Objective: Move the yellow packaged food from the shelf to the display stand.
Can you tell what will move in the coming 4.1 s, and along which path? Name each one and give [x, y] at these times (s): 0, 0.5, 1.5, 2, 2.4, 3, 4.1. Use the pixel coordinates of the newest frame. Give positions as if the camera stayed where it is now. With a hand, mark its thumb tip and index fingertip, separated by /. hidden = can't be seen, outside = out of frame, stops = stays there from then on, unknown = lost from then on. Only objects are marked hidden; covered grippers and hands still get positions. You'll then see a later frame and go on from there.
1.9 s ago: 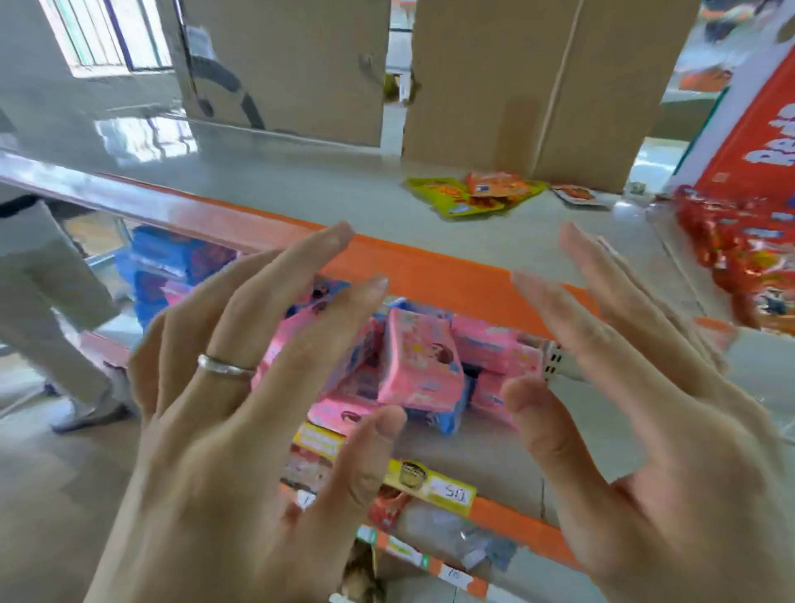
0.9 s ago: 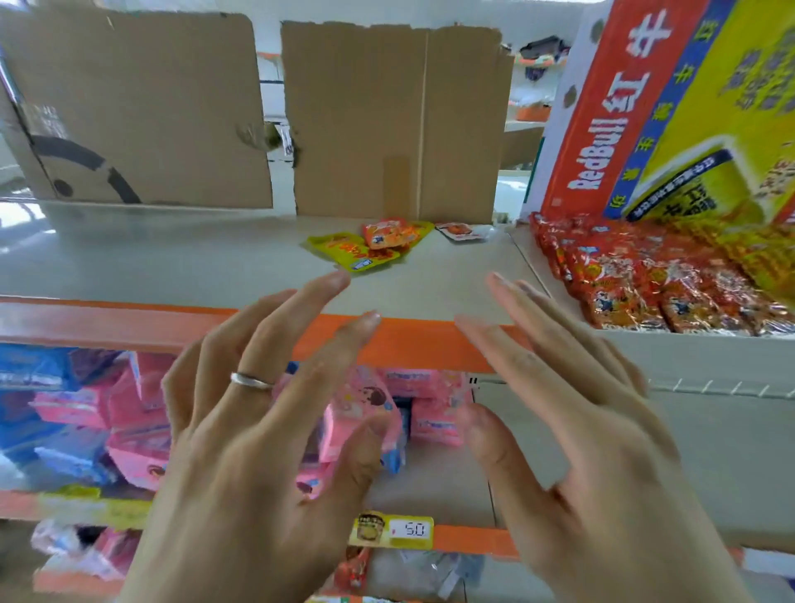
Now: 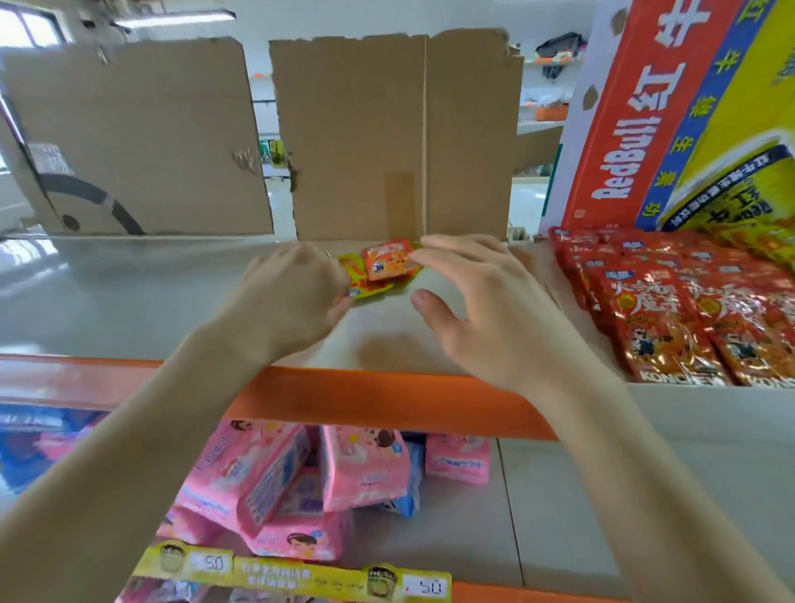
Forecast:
yellow tofu snack packet: [359, 279] [362, 258] [431, 262] [615, 349] outside hidden outside
left hand: [351, 291]/[343, 285] [311, 180]/[316, 197] [365, 221]/[363, 222] [554, 260]/[567, 304] outside unknown
right hand: [418, 292]/[411, 248] [400, 292]/[400, 248] [468, 305]/[438, 316] [669, 420]/[667, 436] outside unknown

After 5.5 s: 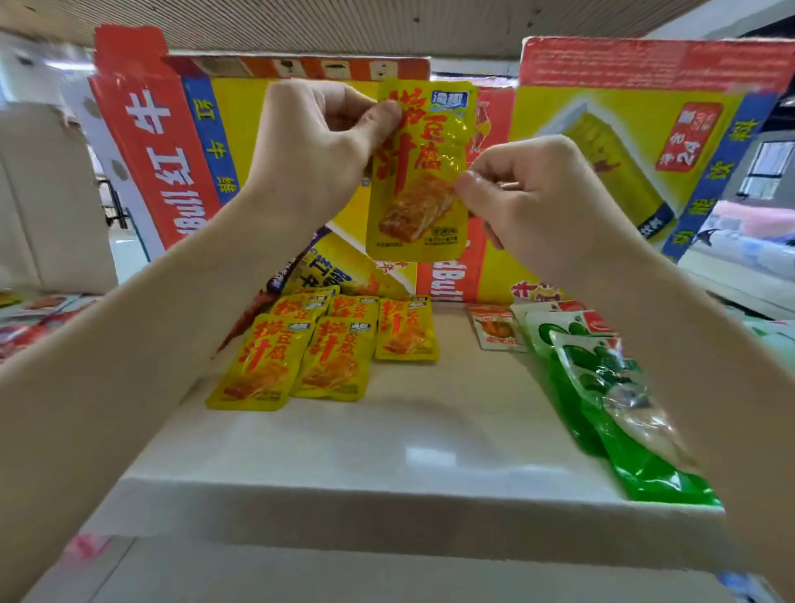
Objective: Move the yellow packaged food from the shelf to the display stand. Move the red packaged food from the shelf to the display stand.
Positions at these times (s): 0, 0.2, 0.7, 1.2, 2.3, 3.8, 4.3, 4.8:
yellow tofu snack packet: [421, 172] [414, 212] [408, 339] [401, 347] stops
left hand: [402, 100]/[397, 128] [382, 151]/[390, 171] [393, 300]/[371, 306] [389, 309]/[392, 311] [415, 311]/[387, 329] [402, 255]/[385, 211] [260, 294]/[250, 223] outside
right hand: [454, 176]/[482, 222] [443, 216]/[468, 251] [442, 334]/[450, 344] [413, 343]/[436, 349] [413, 353]/[428, 352] [422, 260]/[421, 192] [332, 274]/[328, 191] outside

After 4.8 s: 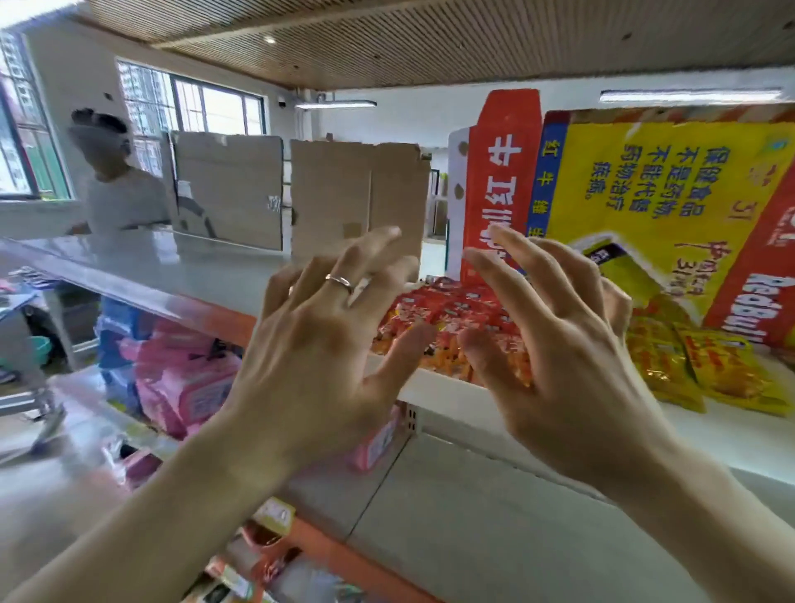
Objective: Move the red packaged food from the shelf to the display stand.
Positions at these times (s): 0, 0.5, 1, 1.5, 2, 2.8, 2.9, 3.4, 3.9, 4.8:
red konjac snack packet: hidden hidden hidden hidden hidden [234, 253] [234, 253] [304, 270] [291, 233] [268, 213]
left hand: [429, 319]/[411, 263] [96, 377]/[114, 310] [22, 367]/[30, 313] [158, 313]/[159, 272] [139, 273]/[150, 244] [195, 259]/[216, 239] [209, 250]/[229, 233] [286, 251]/[286, 266] [284, 224]/[291, 258] [246, 197]/[262, 207]
right hand: [463, 330]/[469, 254] [143, 371]/[170, 293] [74, 371]/[95, 307] [173, 305]/[190, 257] [153, 277]/[179, 246] [218, 262]/[247, 240] [232, 251]/[262, 235] [313, 269]/[316, 279] [297, 225]/[295, 236] [277, 231]/[285, 247]

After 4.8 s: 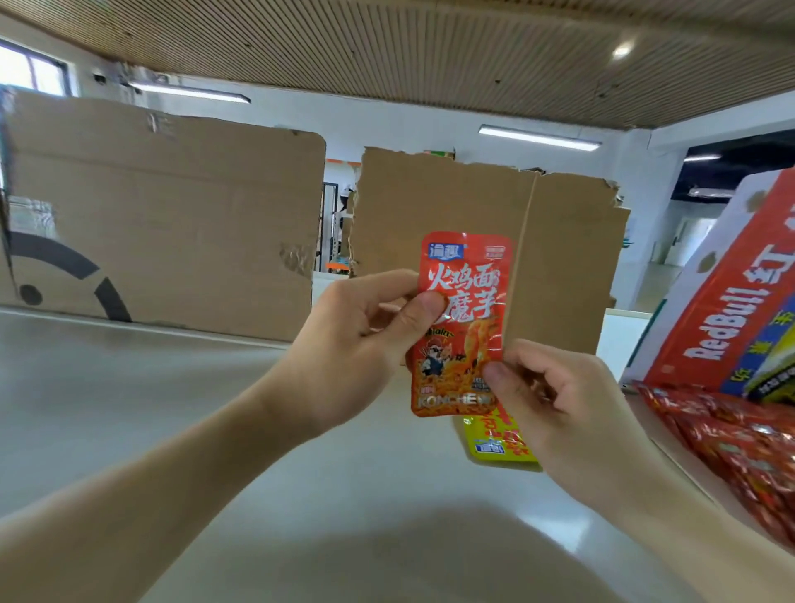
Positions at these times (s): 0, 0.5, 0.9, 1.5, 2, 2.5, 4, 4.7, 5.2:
red konjac snack packet: [460, 324] [452, 338] [449, 339] [453, 337] [493, 370] [668, 469] outside outside outside
left hand: [442, 298]/[461, 314] [433, 291]/[444, 314] [433, 288]/[442, 304] [425, 288]/[405, 333] [462, 307]/[429, 366] [773, 460]/[601, 507] unknown
right hand: [486, 366]/[505, 401] [477, 375]/[524, 423] [474, 378]/[510, 422] [470, 373]/[523, 420] [510, 428]/[534, 516] outside unknown

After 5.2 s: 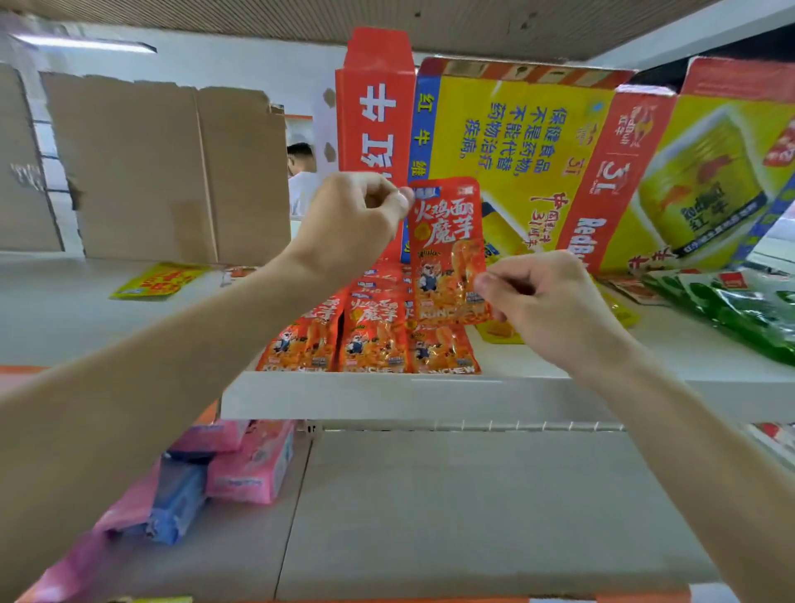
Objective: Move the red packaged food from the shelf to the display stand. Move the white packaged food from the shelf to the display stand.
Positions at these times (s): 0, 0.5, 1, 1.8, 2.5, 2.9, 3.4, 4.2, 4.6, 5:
red konjac snack packet: [447, 252] [445, 324] [435, 329] [442, 334] stops
white snack packet with red top: [238, 275] [238, 275] [238, 275] [238, 275] [238, 275] [238, 275] [238, 275] [235, 271] [225, 269] [146, 203]
left hand: [406, 187]/[402, 222] [413, 274]/[414, 288] [418, 292]/[410, 273] [405, 341]/[395, 319] [363, 302]/[353, 263] [252, 297]/[259, 265] [132, 270]/[146, 250] [164, 250]/[158, 250] [153, 245]/[145, 248] [122, 204]/[128, 230]
right hand: [477, 275]/[504, 311] [467, 338]/[499, 364] [451, 338]/[492, 367] [426, 346]/[413, 319] [378, 301]/[380, 255] [287, 300]/[298, 247] [217, 265]/[227, 231] [227, 281]/[268, 275] [254, 266]/[258, 266] [172, 209]/[185, 231]

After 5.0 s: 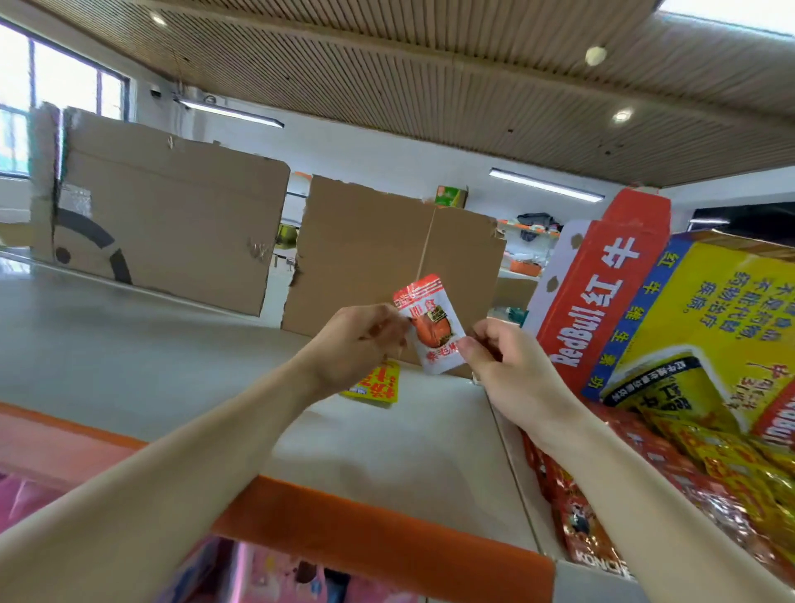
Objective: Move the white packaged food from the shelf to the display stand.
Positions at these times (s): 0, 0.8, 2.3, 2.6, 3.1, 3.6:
white snack packet with red top: [431, 324] [552, 423] hidden hidden outside outside
left hand: [404, 319]/[406, 346] [532, 382]/[523, 415] unknown
right hand: [458, 336]/[462, 359] [567, 476]/[576, 507] unknown

